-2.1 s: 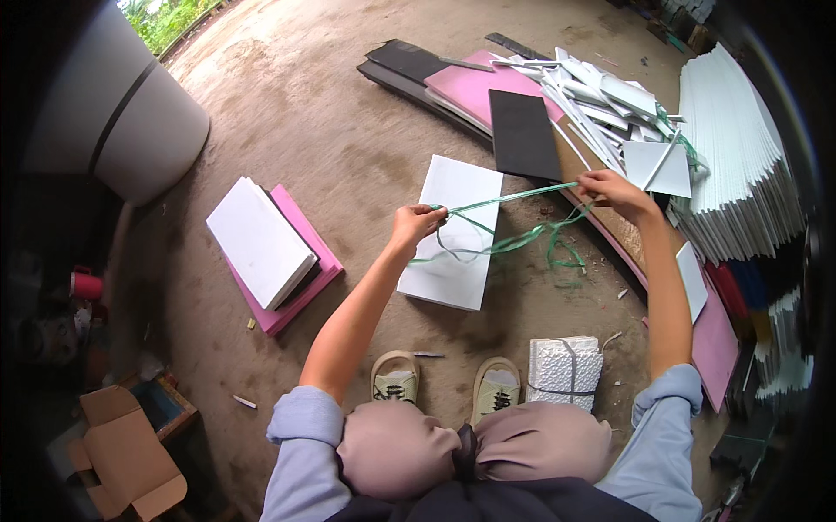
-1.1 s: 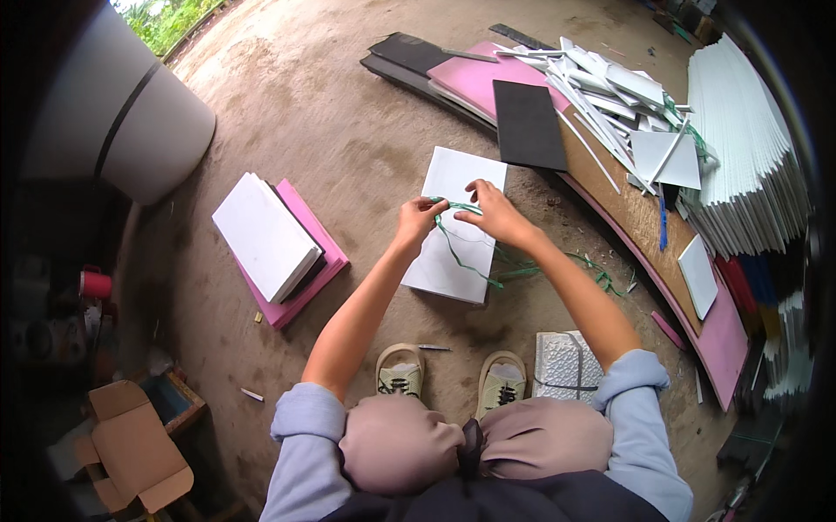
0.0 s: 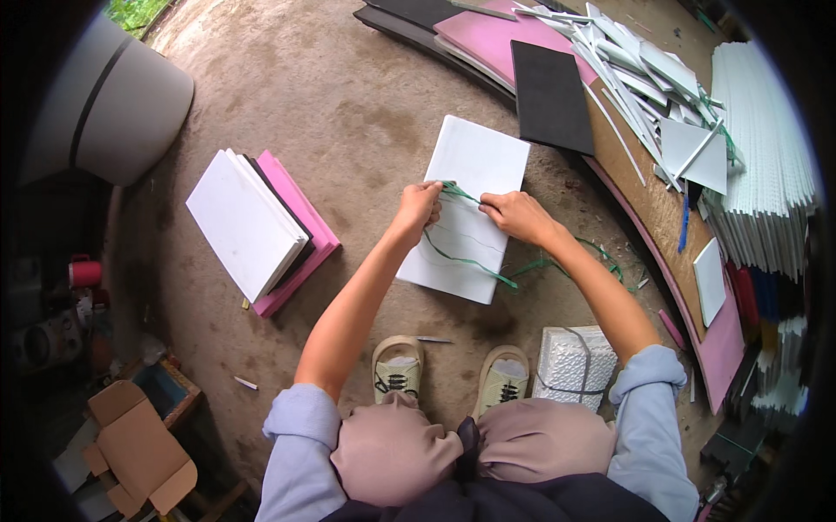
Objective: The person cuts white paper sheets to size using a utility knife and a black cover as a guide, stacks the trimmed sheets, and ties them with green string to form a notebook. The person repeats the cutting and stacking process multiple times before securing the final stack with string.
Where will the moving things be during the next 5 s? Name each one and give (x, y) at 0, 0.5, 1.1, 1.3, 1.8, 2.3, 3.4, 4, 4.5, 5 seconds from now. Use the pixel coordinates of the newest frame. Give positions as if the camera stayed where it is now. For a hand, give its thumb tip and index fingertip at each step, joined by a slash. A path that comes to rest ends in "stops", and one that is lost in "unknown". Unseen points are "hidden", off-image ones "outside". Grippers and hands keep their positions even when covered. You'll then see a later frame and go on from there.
stack of white sheets: (464, 209) (437, 203) (446, 200) (446, 199) (441, 204) (441, 204) (440, 190) (446, 192) (443, 195) (446, 185)
green string: (460, 194) (440, 194) (469, 190) (465, 189) (448, 194) (448, 201) (440, 185) (447, 185) (443, 191) (443, 183)
left hand: (438, 184)/(448, 190) (430, 174)/(427, 177) (387, 186)/(357, 178) (381, 178)/(354, 171) (357, 171)/(347, 170) (347, 188)/(343, 202) (329, 192)/(341, 203) (350, 202)/(359, 216) (370, 229)/(364, 237) (406, 232)/(369, 196)
right hand: (481, 211)/(479, 205) (446, 216)/(445, 218) (511, 216)/(535, 204) (509, 219)/(530, 208) (509, 204)/(513, 203) (540, 219)/(542, 224) (549, 199)/(539, 206) (517, 245)/(539, 222) (522, 237)/(526, 243) (524, 185)/(541, 185)

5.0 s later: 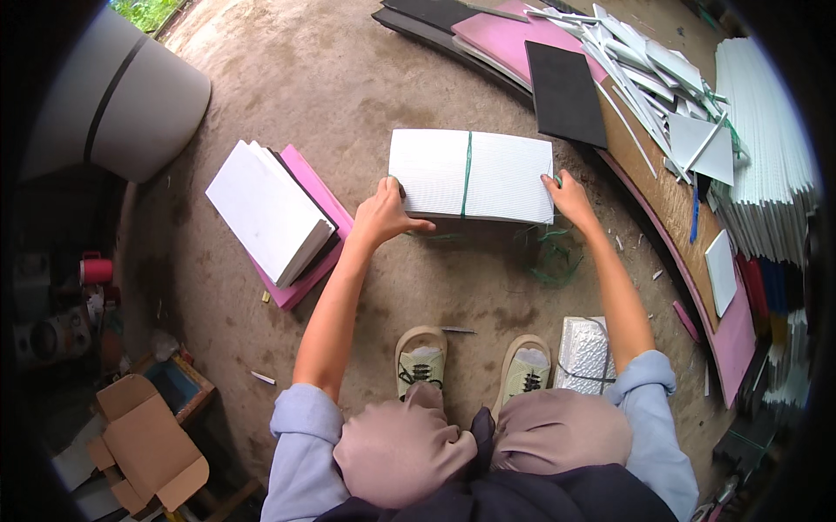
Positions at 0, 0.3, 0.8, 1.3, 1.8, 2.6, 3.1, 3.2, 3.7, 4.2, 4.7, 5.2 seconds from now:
green string: (468, 176) (466, 176) (463, 174) (467, 182) (470, 171) (469, 173) (467, 171) (466, 171) (469, 170) (484, 188) (513, 188) (467, 175)
left hand: (433, 223)/(396, 187) (425, 219)/(395, 192) (424, 216)/(400, 201) (425, 157)/(425, 171) (470, 186)/(455, 185) (473, 181)/(457, 182) (463, 175)/(452, 178) (459, 171)/(454, 176) (458, 158)/(462, 171) (454, 153)/(460, 161) (510, 156)/(486, 161) (611, 180)/(609, 181)
right hand: (544, 179)/(559, 180) (517, 212)/(547, 188) (507, 215)/(534, 197) (549, 147)/(540, 154) (482, 178)/(479, 177) (475, 172)/(474, 164) (475, 175)/(476, 160) (473, 178)/(476, 161) (476, 218)/(484, 191) (581, 249)/(578, 251) (626, 265)/(623, 262) (670, 260)/(669, 256)

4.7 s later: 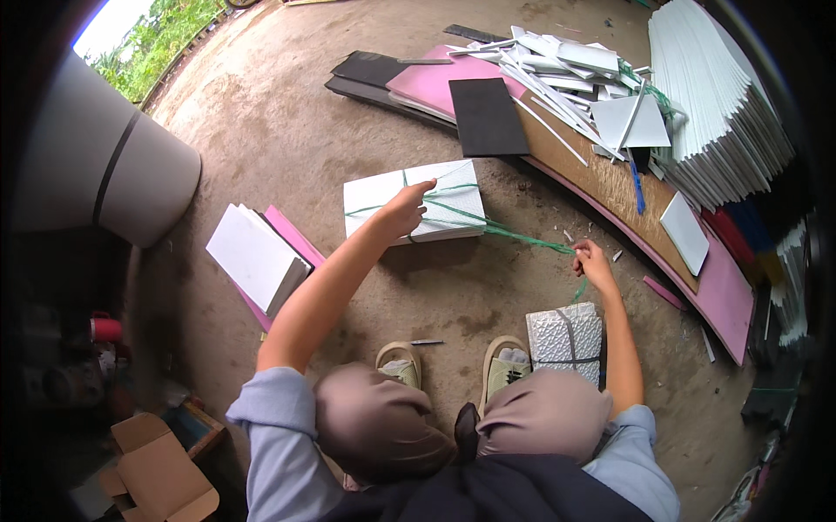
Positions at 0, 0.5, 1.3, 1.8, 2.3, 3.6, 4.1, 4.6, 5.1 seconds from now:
green string: (451, 209) (411, 206) (411, 206) (411, 206) (421, 209) (393, 248) (381, 241) (388, 188) (401, 185)
blue utility knife: (637, 187) (637, 187) (589, 207) (452, 201) (438, 208) (441, 246) (392, 224) (392, 176) (415, 177)
left hand: (435, 181)/(425, 192) (533, 179)/(536, 181) (582, 198)/(581, 194) (399, 255)/(388, 260) (412, 252)/(413, 254) (382, 254)/(387, 263) (365, 250)/(368, 255) (391, 186)/(381, 172) (401, 181)/(411, 179)
right hand: (576, 252)/(573, 251) (621, 235)/(620, 232) (582, 213)/(587, 207) (446, 223)/(456, 218) (438, 234)/(444, 221) (441, 263)/(402, 240) (395, 242)/(353, 235) (388, 187)/(364, 168) (398, 172)/(387, 171)

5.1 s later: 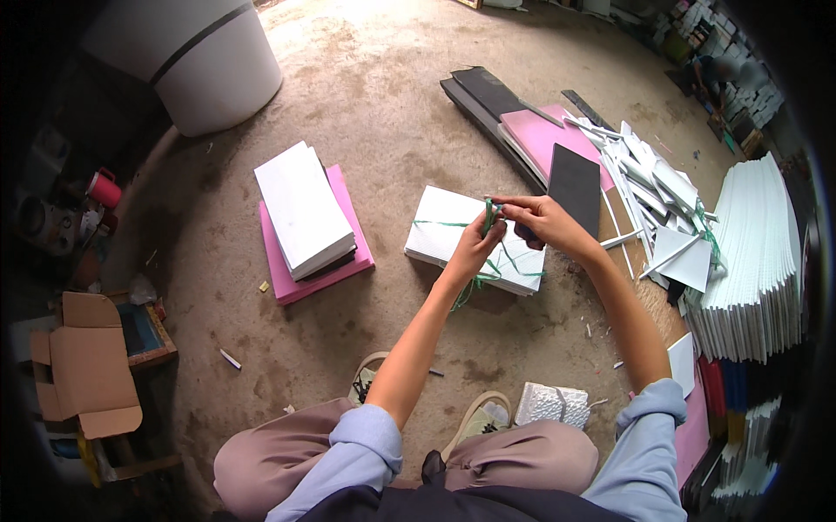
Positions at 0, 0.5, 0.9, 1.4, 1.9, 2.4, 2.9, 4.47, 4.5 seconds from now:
green string: (490, 219) (495, 217) (477, 228) (575, 230) (567, 230) (545, 268) (545, 294) (466, 230) (463, 230)
blue utility knife: (520, 224) (509, 215) (589, 222) (602, 267) (660, 295) (738, 329) (653, 361) (571, 290) (563, 285)
left hand: (501, 218)/(506, 220) (491, 219)/(498, 230) (470, 229)/(477, 240) (590, 168)/(596, 164) (523, 164)/(534, 181) (570, 268)/(565, 244) (560, 292)/(551, 286) (523, 222)/(512, 233) (523, 223)/(512, 235)
right hand: (508, 211)/(494, 202) (507, 223)/(525, 216) (584, 222)/(592, 231) (581, 261)/(583, 249) (649, 275)/(655, 276) (738, 308)/(740, 316) (655, 348)/(655, 350) (568, 278)/(563, 285) (562, 274)/(556, 282)

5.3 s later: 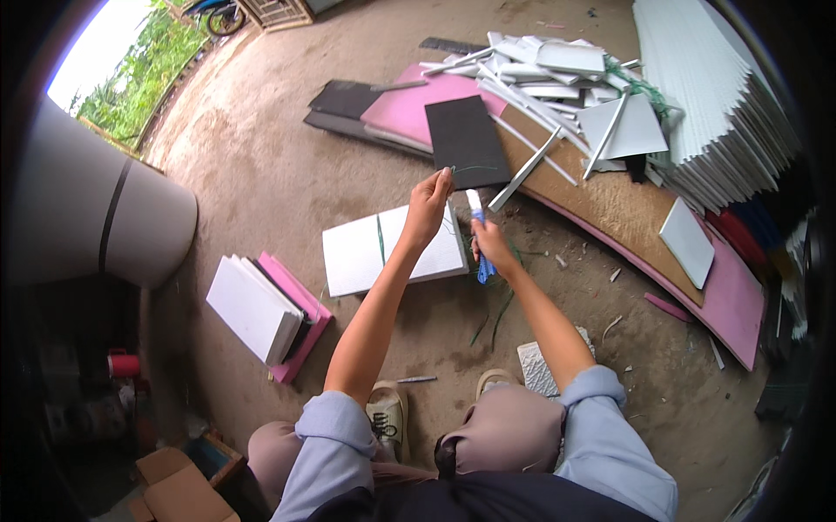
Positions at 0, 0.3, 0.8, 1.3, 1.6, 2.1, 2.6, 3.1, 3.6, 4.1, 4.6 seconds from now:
blue utility knife: (479, 235) (544, 197) (652, 193) (606, 207) (611, 218) stops
left hand: (444, 167)/(444, 194) (513, 119)/(521, 142) (588, 169)/(583, 173) (561, 236)/(554, 203) (496, 253)/(485, 244) (384, 297)/(378, 296) (381, 284)/(376, 272) (406, 273)/(396, 246) (401, 271)/(391, 248) (331, 282)/(330, 282) (335, 254)/(338, 258)
right hand: (469, 219)/(470, 232) (531, 196)/(534, 187) (642, 186)/(654, 178) (607, 218)/(618, 208) (554, 215)/(557, 206) (495, 276)/(488, 266) (612, 247)/(616, 236) (512, 243)/(518, 237) (415, 225)/(429, 232) (411, 233)/(436, 234) (421, 236)/(426, 238)

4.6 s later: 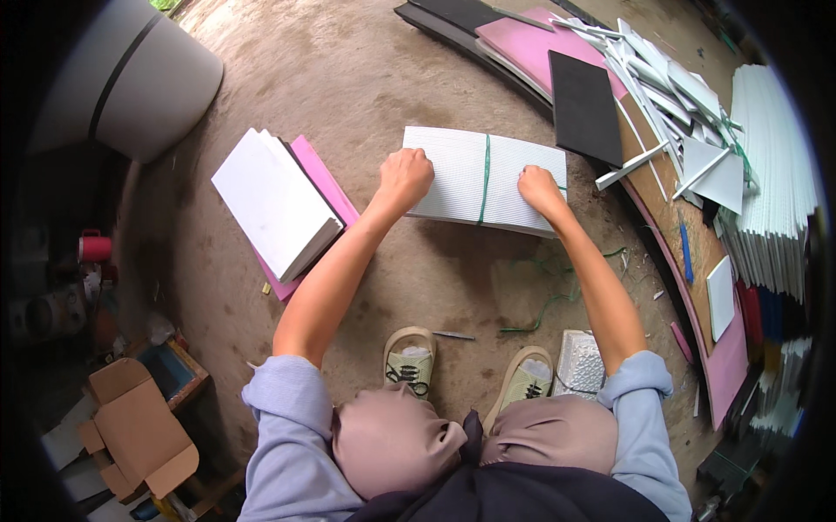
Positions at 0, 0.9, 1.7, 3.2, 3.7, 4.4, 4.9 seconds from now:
green string: (486, 179) (482, 180) (482, 174) (478, 169) (477, 164) (475, 163) (476, 172)
left hand: (421, 161)/(417, 166) (449, 165)/(452, 169) (473, 167)/(468, 165) (479, 169)/(468, 168) (474, 164)/(472, 171) (471, 162)/(463, 159) (474, 166)/(462, 161)
right hand: (523, 181)/(525, 185) (483, 189)/(499, 194) (479, 182)/(484, 186) (513, 156)/(507, 158) (485, 165)/(492, 162) (481, 163)/(487, 159) (489, 177)/(489, 163)

